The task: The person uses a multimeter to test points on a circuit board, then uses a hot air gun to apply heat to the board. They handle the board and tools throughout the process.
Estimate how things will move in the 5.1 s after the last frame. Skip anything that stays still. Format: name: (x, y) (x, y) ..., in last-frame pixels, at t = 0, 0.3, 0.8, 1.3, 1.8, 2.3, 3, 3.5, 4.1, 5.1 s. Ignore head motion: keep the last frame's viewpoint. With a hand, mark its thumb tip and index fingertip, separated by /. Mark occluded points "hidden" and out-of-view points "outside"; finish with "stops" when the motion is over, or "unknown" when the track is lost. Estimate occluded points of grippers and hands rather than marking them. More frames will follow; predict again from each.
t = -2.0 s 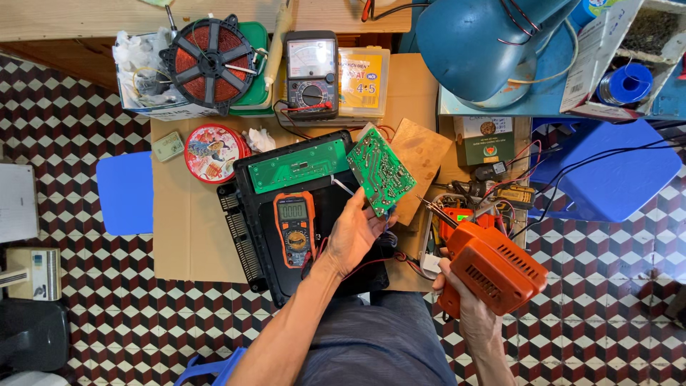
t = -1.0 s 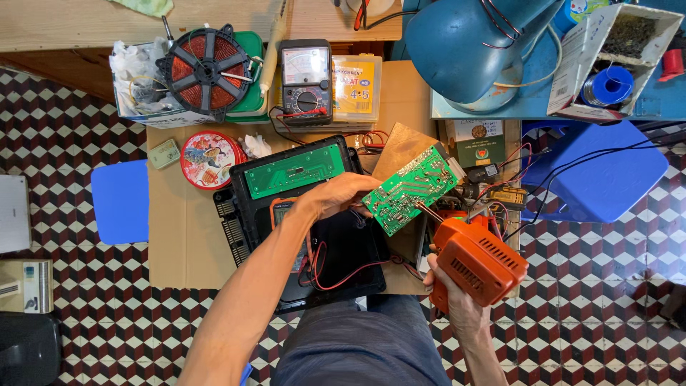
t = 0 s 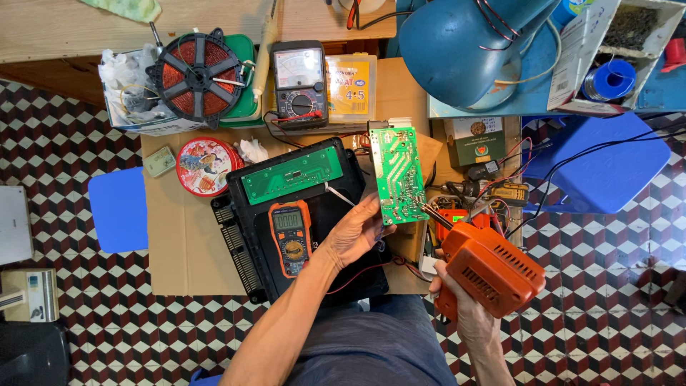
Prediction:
green circuit board: (398, 175) (416, 181) (401, 178) (399, 177) (399, 177) (394, 171) stops
orange soldering gun: (488, 268) (484, 272) (482, 269) (467, 266) (451, 274) (454, 255) (467, 248) (458, 253) (450, 249) (446, 248)
left hand: (377, 199)/(391, 192) (391, 203)/(406, 202) (371, 198)/(387, 194) (393, 225)/(382, 194) (393, 222)/(380, 192) stops
right hand: (444, 270)/(445, 254) (441, 274)/(444, 261) (438, 272)/(441, 260) (430, 275)/(430, 271) (427, 280)/(431, 273) (417, 265)/(414, 262) (431, 256)/(424, 248) (419, 261)/(420, 256) (415, 260)/(424, 244) (410, 259)/(423, 244)

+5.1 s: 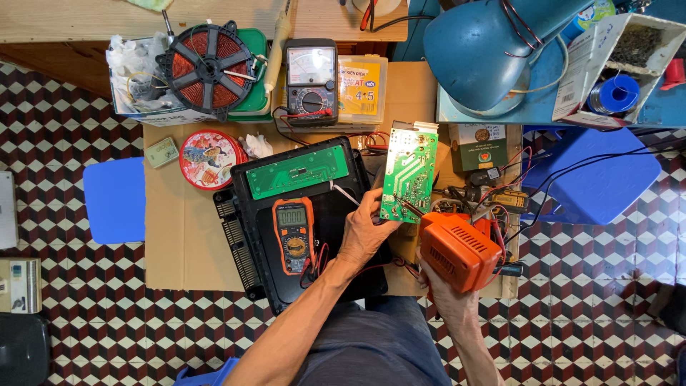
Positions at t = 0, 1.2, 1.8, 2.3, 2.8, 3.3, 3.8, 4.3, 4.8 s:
orange soldering gun: (457, 251) (457, 250) (457, 248) (460, 248) (462, 249) (461, 247) (461, 248) (463, 248) (471, 265)
right hand: (420, 260)/(433, 245) (421, 258)/(431, 243) (421, 259)/(433, 242) (423, 257)/(434, 240) (423, 255)/(431, 243) (424, 255)/(432, 243) (422, 252)/(430, 241) (423, 254)/(434, 239) (433, 271)/(435, 269)

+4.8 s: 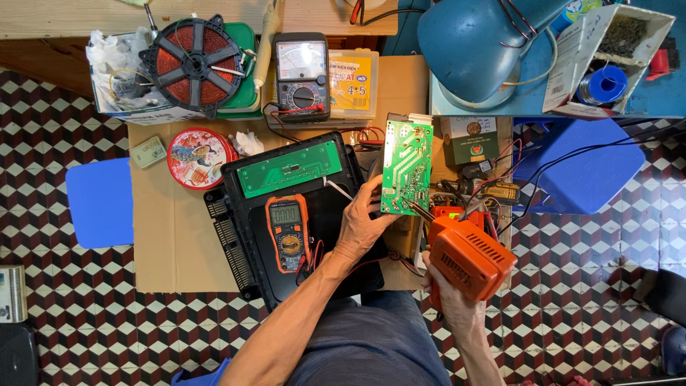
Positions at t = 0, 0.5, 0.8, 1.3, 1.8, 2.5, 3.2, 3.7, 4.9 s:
left hand: (403, 214)/(386, 176) (404, 215)/(387, 176) (403, 214)/(386, 179) (403, 213)/(388, 182) (400, 211)/(386, 178) (379, 195)/(393, 190) stops

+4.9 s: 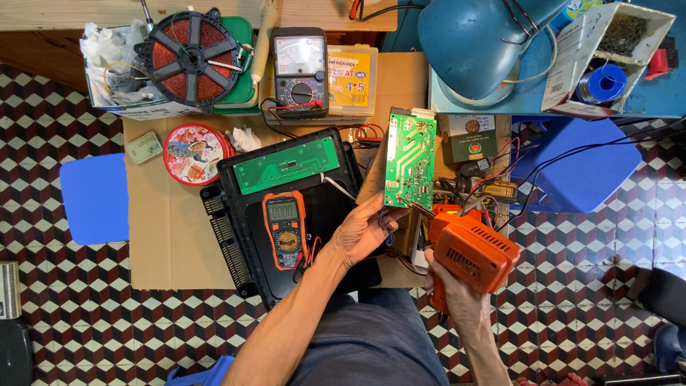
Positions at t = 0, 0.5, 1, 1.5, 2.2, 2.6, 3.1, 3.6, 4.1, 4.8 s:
orange soldering gun: (472, 252) (472, 254) (467, 257) (465, 259) (497, 296) (491, 304) (486, 287) (503, 262) (528, 248) (652, 130)
small black electronic component: hidden hidden hidden hidden (356, 195) (357, 212) (406, 200) (353, 104) hidden hidden
left hand: (381, 197)/(396, 190) (381, 197)/(395, 190) (381, 197)/(394, 188) (380, 194)/(395, 187) (358, 205)/(348, 191) (343, 217)/(362, 215) (407, 214)/(403, 190) (362, 109)/(354, 102) (357, 81)/(352, 79) (362, 84)/(347, 78)
right hand: (434, 263)/(433, 259) (432, 263)/(431, 262) (430, 263)/(437, 252) (429, 263)/(438, 244) (484, 291)/(498, 287) (475, 309)/(519, 302) (477, 298)/(525, 289) (489, 272)/(534, 257) (530, 261)/(570, 242) (665, 148)/outside

